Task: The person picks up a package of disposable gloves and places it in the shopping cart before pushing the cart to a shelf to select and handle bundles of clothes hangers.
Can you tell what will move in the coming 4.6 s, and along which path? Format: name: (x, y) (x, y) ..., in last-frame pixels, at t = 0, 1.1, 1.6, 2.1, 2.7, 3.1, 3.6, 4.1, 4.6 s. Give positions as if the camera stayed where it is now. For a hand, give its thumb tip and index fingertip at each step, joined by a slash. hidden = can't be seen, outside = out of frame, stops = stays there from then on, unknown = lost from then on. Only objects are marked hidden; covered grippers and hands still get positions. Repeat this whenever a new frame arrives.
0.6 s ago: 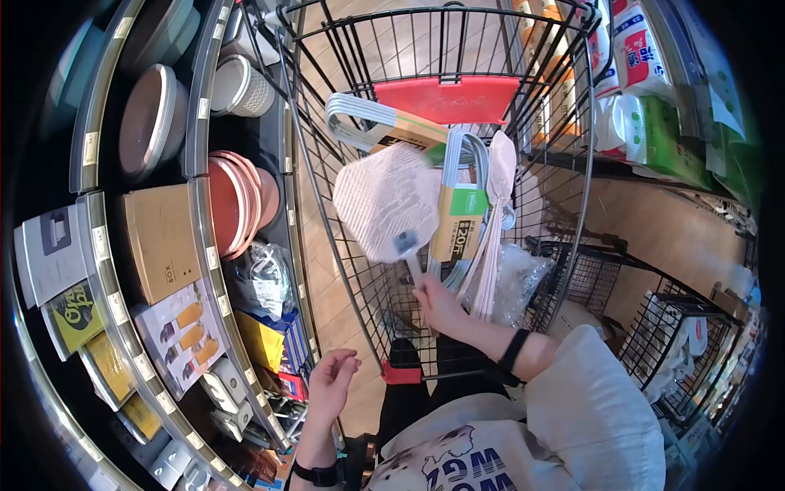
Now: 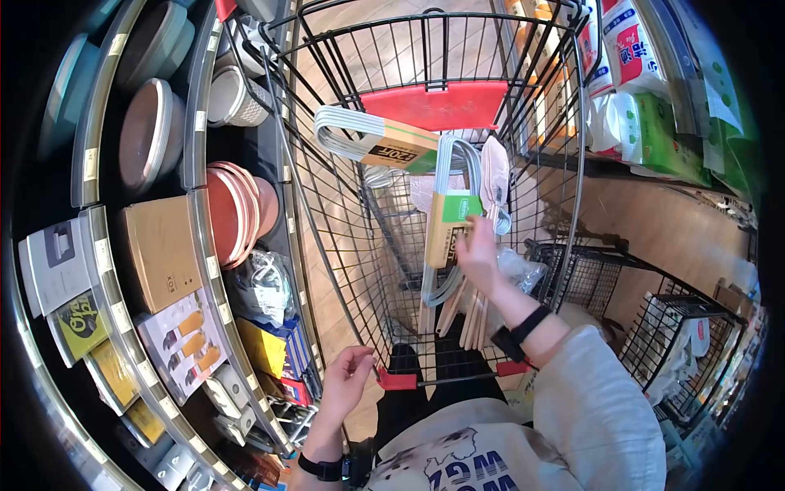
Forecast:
gray hanger bundle with green and tan sleeve: (392, 144) (425, 127) (410, 297) outside outside outside outside outside outside
gray hanger bundle with green and tan sleeve: (451, 223) (421, 252) (421, 252) hidden hidden hidden hidden hidden hidden
left hand: (371, 358)/(371, 351) (348, 396)/(348, 389) (263, 478)/(238, 430) outside outside outside outside outside outside
right hand: (467, 234)/(477, 217) (455, 114)/(453, 80) (653, 330)/(678, 293) outside outside outside outside outside outside

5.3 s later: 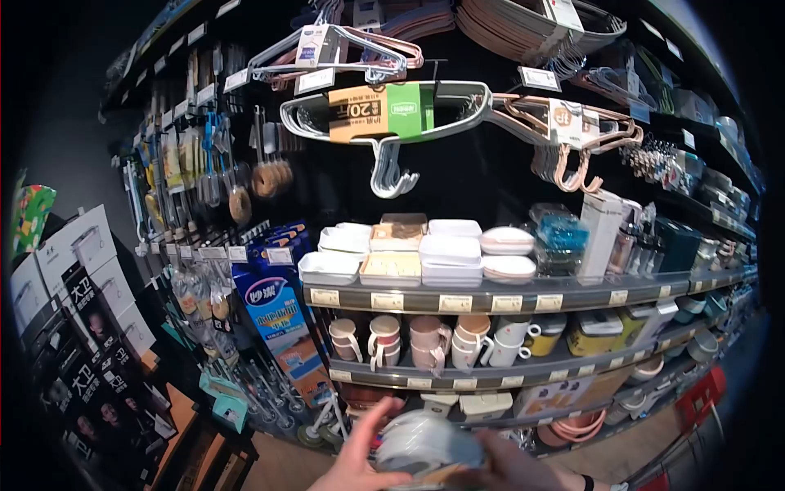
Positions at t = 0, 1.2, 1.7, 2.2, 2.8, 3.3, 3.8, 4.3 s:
gray hanger bundle with green and tan sleeve: (427, 452) (385, 169) (372, 106) (372, 109) (368, 110) (377, 110) stops
left hand: (411, 466)/(396, 415) (252, 167)/(282, 174) (269, 109)/(292, 119) (272, 104)/(282, 115) (270, 98)/(278, 97) (281, 99)/(291, 101) (282, 103)/(291, 105) (276, 105)/(284, 102)
right hand: (473, 471)/(472, 440) (544, 160)/(512, 163) (496, 89)/(478, 97) (483, 91)/(477, 106) (478, 85)/(491, 69) (474, 85)/(474, 72) (472, 97)/(474, 79) (469, 103)/(483, 76)

